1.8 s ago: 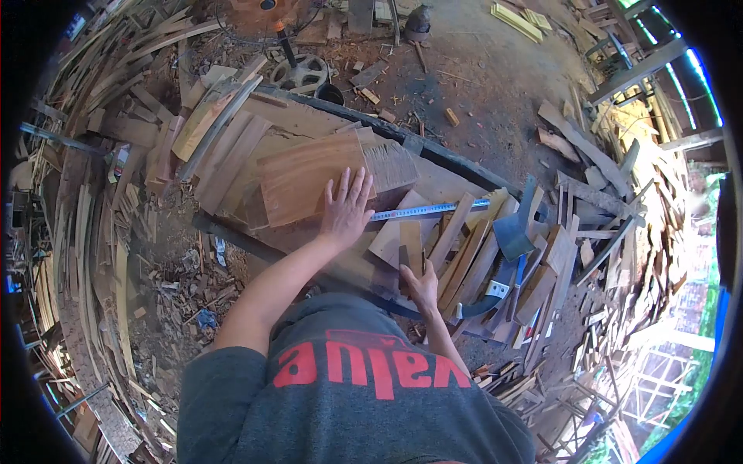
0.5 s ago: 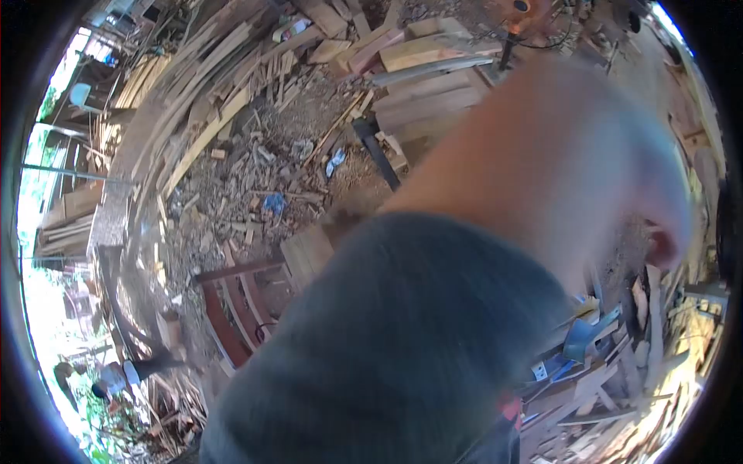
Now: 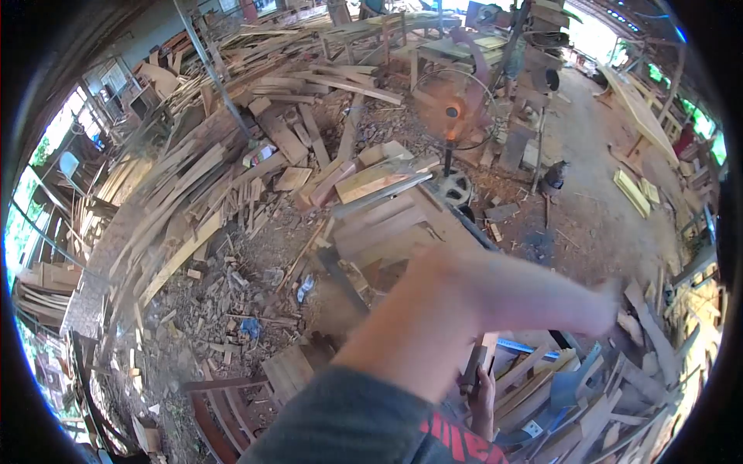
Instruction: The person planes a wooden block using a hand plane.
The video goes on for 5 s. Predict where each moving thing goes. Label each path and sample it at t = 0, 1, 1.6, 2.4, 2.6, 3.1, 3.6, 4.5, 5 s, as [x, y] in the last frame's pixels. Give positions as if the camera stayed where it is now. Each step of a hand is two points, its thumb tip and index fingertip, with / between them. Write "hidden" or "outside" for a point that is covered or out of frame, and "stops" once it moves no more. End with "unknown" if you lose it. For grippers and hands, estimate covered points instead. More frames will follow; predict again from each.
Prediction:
wide reddish-brown wooden board: [450, 280] [450, 280] [450, 280] [448, 280] [450, 285] [444, 290] [428, 287] [431, 289] [433, 277]
wooden hand block with dark sandpaper: [476, 362] [457, 352] [474, 367] [502, 298] [503, 300] [480, 326] [470, 339] [463, 349] [477, 341]
left hand: [576, 334]/[585, 323] [476, 343]/[473, 338] [445, 323]/[441, 303] [407, 296]/[404, 284] [407, 306]/[405, 307] [422, 295]/[432, 307] [399, 265]/[406, 269] [466, 262]/[457, 271] [471, 277]/[470, 256]
right hand: [482, 368]/[477, 361] [467, 365]/[452, 360] [479, 377]/[468, 378] [494, 307]/[503, 313] [501, 309]/[499, 313] [476, 336]/[476, 336] [466, 350]/[464, 348] [461, 362]/[455, 361] [476, 351]/[472, 351]

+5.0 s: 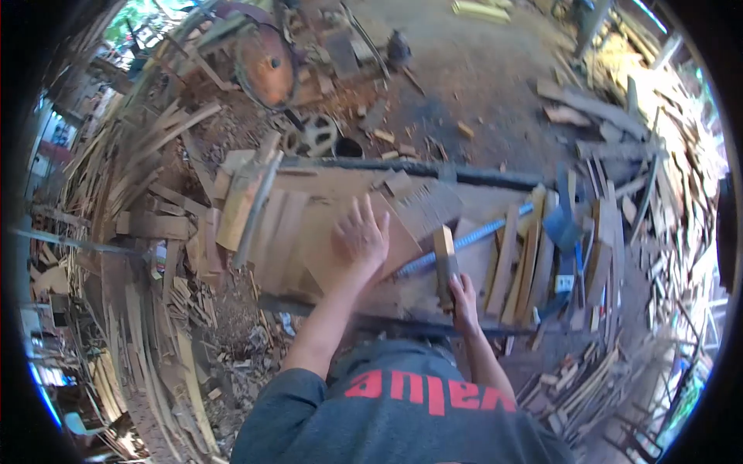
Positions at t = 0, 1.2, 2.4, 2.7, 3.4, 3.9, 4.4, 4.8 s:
wooden hand block with dark sandpaper: [446, 267] [427, 228] [415, 212] [393, 187] [421, 223] [412, 208] [384, 191] [412, 210]
right hand: [453, 278]/[449, 277] [428, 250]/[443, 229] [420, 231]/[428, 228] [395, 208]/[407, 199] [424, 245]/[435, 235] [415, 230]/[426, 213] [390, 219]/[401, 202] [419, 227]/[429, 219]

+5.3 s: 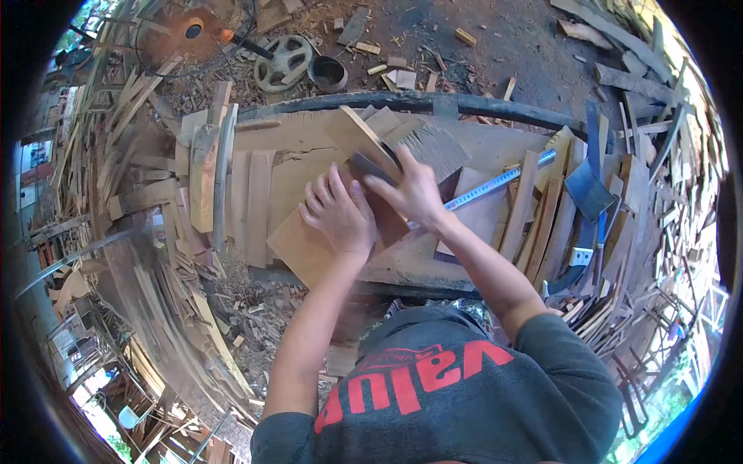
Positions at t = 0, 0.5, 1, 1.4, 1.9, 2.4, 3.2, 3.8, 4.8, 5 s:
wide reddish-brown wooden board: [332, 232] [335, 230] [338, 229] [344, 226] [344, 224] [359, 223] [374, 237] [351, 224] [352, 235] [352, 237]
wooden hand block with dark sandpaper: [363, 146] [345, 131] [353, 141] [352, 139] [346, 132] [493, 245] [494, 233] [350, 132] [623, 245] [622, 244]
left hand: [357, 182]/[331, 166] [351, 185]/[326, 168] [349, 187]/[325, 168] [353, 187]/[328, 166] [354, 186]/[330, 168] [383, 189]/[373, 167] [424, 236]/[419, 222] [346, 194]/[321, 174] [396, 209]/[372, 180] [401, 222]/[372, 194]
right hand: [371, 180]/[394, 160] [355, 164]/[375, 142] [369, 180]/[386, 154] [366, 167]/[385, 146] [355, 153]/[373, 136] [497, 274]/[509, 263] [493, 263]/[504, 251] [351, 161]/[366, 133] [623, 256]/[631, 259] [620, 257]/[631, 262]

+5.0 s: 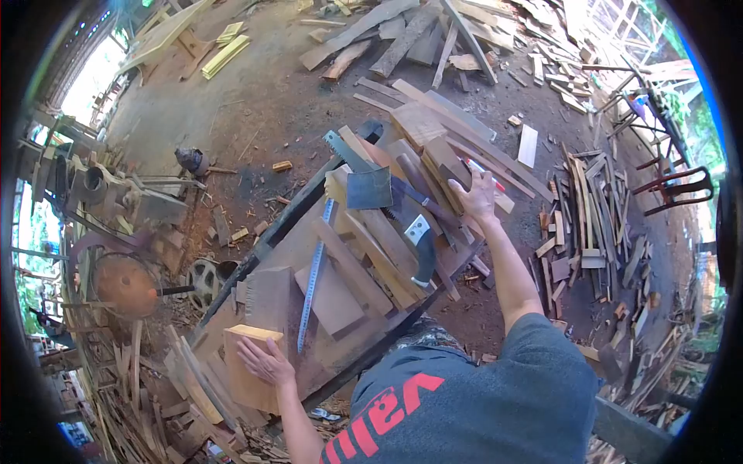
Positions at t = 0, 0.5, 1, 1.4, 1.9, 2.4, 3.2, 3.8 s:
left hand: [269, 340]/[243, 338] [285, 374]/[254, 376] [294, 393]/[263, 398] [270, 408]/[264, 410] [261, 396]/[259, 398] [299, 411]/[295, 404] [317, 439]/[313, 442] [335, 430]/[330, 431]
right hand: [448, 183]/[473, 166] [451, 190]/[472, 162] [457, 185]/[478, 165] [413, 210]/[421, 194] [240, 340]/[238, 326] [280, 355]/[281, 347] [406, 404]/[411, 405] [413, 402]/[414, 408]

